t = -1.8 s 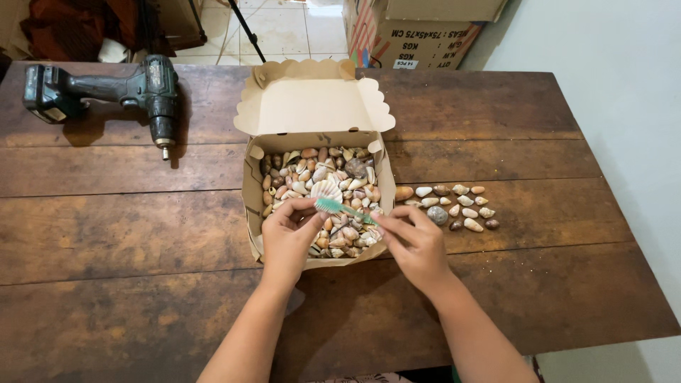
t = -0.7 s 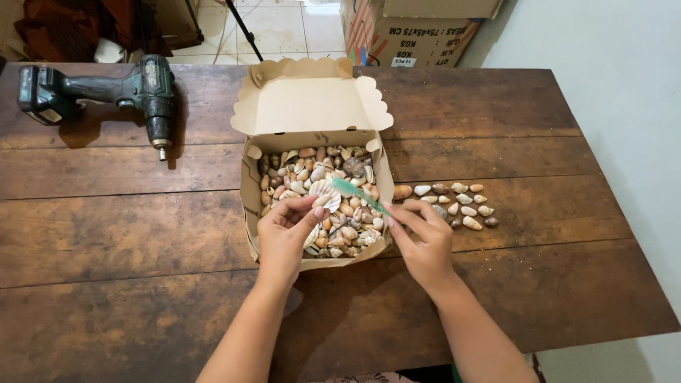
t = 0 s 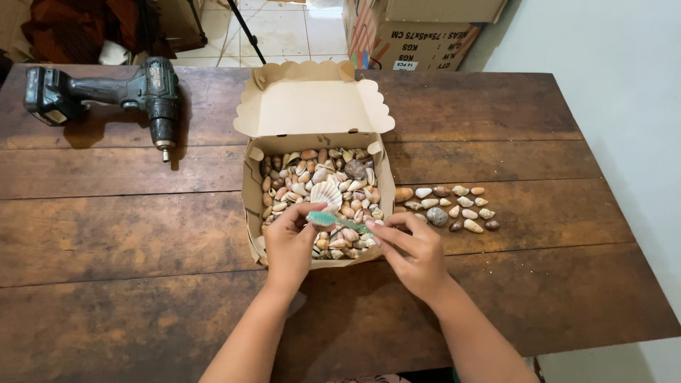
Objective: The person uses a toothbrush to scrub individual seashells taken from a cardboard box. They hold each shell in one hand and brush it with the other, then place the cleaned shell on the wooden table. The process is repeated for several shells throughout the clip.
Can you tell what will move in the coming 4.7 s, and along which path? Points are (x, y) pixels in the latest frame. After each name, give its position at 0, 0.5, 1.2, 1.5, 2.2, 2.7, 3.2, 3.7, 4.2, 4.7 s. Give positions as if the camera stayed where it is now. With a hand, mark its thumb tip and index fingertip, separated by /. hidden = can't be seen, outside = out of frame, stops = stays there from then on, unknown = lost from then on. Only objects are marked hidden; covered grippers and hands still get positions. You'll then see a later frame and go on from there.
green toothbrush: (351, 224) (359, 219) (380, 207) (368, 221) (377, 209) (370, 208) (369, 203) (366, 205) (359, 218) (363, 212)
small cream cone seashell: (320, 223) (324, 221) (323, 209) (330, 223) (324, 206) (320, 200) (322, 200) (327, 204) (325, 214) (324, 207)
left hand: (324, 217)/(322, 203) (333, 221)/(329, 215) (324, 212)/(321, 204) (340, 226)/(337, 219) (320, 209)/(318, 201) (314, 204)/(311, 196) (313, 204)/(313, 193) (325, 215)/(322, 200) (329, 217)/(324, 203) (325, 214)/(319, 201)
right hand: (375, 235)/(369, 228) (382, 230)/(376, 223) (400, 217)/(396, 212) (391, 227)/(387, 222) (395, 218)/(387, 211) (391, 219)/(385, 209) (389, 218)/(384, 209) (384, 220)/(378, 211) (380, 227)/(374, 218) (379, 226)/(374, 214)

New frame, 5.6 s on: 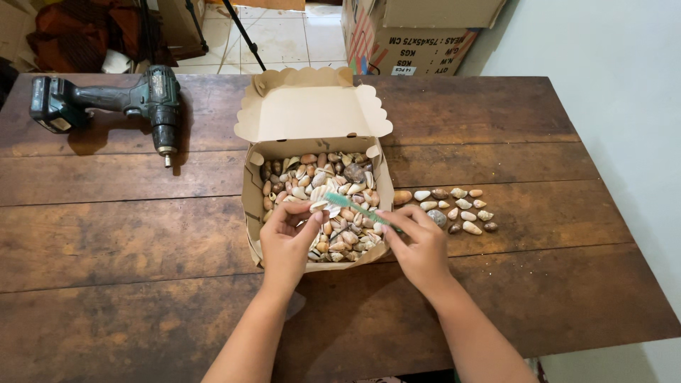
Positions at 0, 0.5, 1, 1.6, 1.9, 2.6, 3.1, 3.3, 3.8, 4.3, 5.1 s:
green toothbrush: (364, 212) (362, 213) (359, 216) (354, 221) (355, 220) (356, 218) (361, 217) (356, 221) (360, 214) (359, 216) (348, 236)
small cream cone seashell: (319, 205) (318, 208) (318, 208) (321, 217) (325, 222) (321, 216) (311, 210) (315, 212) (306, 207) (309, 214) (301, 214)
left hand: (318, 215)/(309, 209) (318, 215)/(309, 210) (319, 214)/(310, 210) (327, 220)/(318, 209) (336, 226)/(325, 219) (330, 220)/(318, 214) (313, 211)/(306, 208) (319, 214)/(310, 210) (303, 206)/(296, 207) (310, 212)/(306, 212) (298, 203)/(306, 207)
right hand: (382, 226)/(377, 214) (381, 229)/(374, 217) (381, 232)/(373, 224) (373, 233)/(366, 222) (374, 233)/(367, 222) (377, 232)/(371, 223) (380, 231)/(374, 222) (374, 235)/(367, 226) (378, 228)/(373, 219) (378, 232)/(373, 223) (369, 242)/(366, 238)

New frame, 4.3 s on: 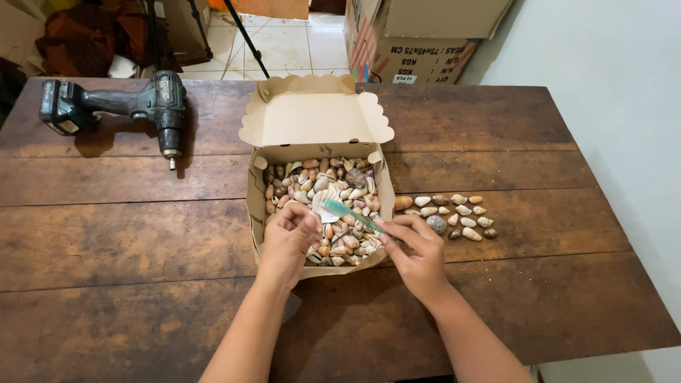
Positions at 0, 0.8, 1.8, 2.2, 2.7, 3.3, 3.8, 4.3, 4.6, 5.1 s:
green toothbrush: (362, 219) (350, 239) (361, 219) (362, 226) (361, 242) (382, 241) (377, 234) (378, 234) (375, 236) (347, 231)
small cream cone seashell: (312, 216) (305, 216) (321, 220) (324, 218) (332, 227) (336, 233) (378, 240) (411, 245) (403, 242) (403, 242)
left hand: (313, 215)/(309, 215) (301, 205)/(309, 210) (329, 224)/(318, 214) (322, 214)/(320, 210) (322, 217)/(326, 216) (324, 229)/(323, 233) (327, 219)/(334, 221) (328, 222)/(335, 222) (317, 218)/(324, 218) (305, 213)/(313, 213)
right hand: (380, 235)/(375, 226) (371, 245)/(368, 240) (382, 234)/(376, 226) (383, 241)/(376, 233) (356, 245)/(356, 228) (345, 238)/(344, 234) (439, 221)/(443, 219) (417, 242)/(412, 232) (426, 223)/(426, 220) (366, 240)/(362, 236)

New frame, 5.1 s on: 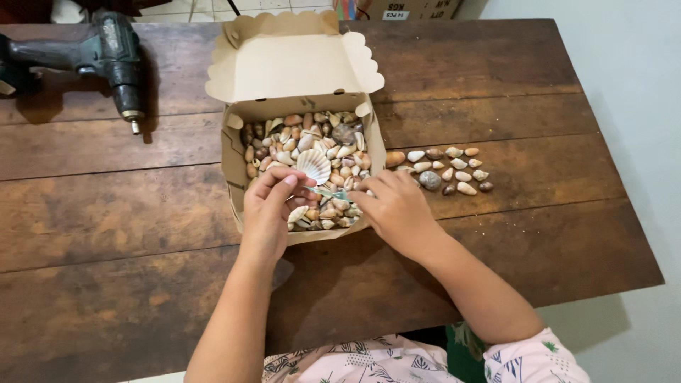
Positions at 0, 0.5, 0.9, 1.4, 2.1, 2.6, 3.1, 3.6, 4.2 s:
green toothbrush: (338, 195) (396, 154) (388, 156) (388, 159) (358, 178) (353, 182) (363, 170) (359, 176) (356, 183)
small pale pointed seashell: hidden hidden hidden (332, 140) (320, 171) (316, 172) (319, 169) (318, 169) (316, 174)
left hand: (292, 178)/(300, 177) (345, 177)/(348, 170) (329, 155)/(330, 150) (332, 153)/(327, 144) (313, 178)/(317, 168) (310, 175)/(316, 168) (313, 176)/(317, 167) (314, 178)/(315, 166) (319, 183)/(312, 169)
right hand: (360, 203)/(355, 198) (408, 174)/(405, 165) (401, 176)/(399, 166) (402, 178)/(400, 169) (377, 198)/(371, 189) (380, 202)/(375, 200) (386, 192)/(379, 187) (381, 197)/(374, 191) (377, 203)/(372, 197)

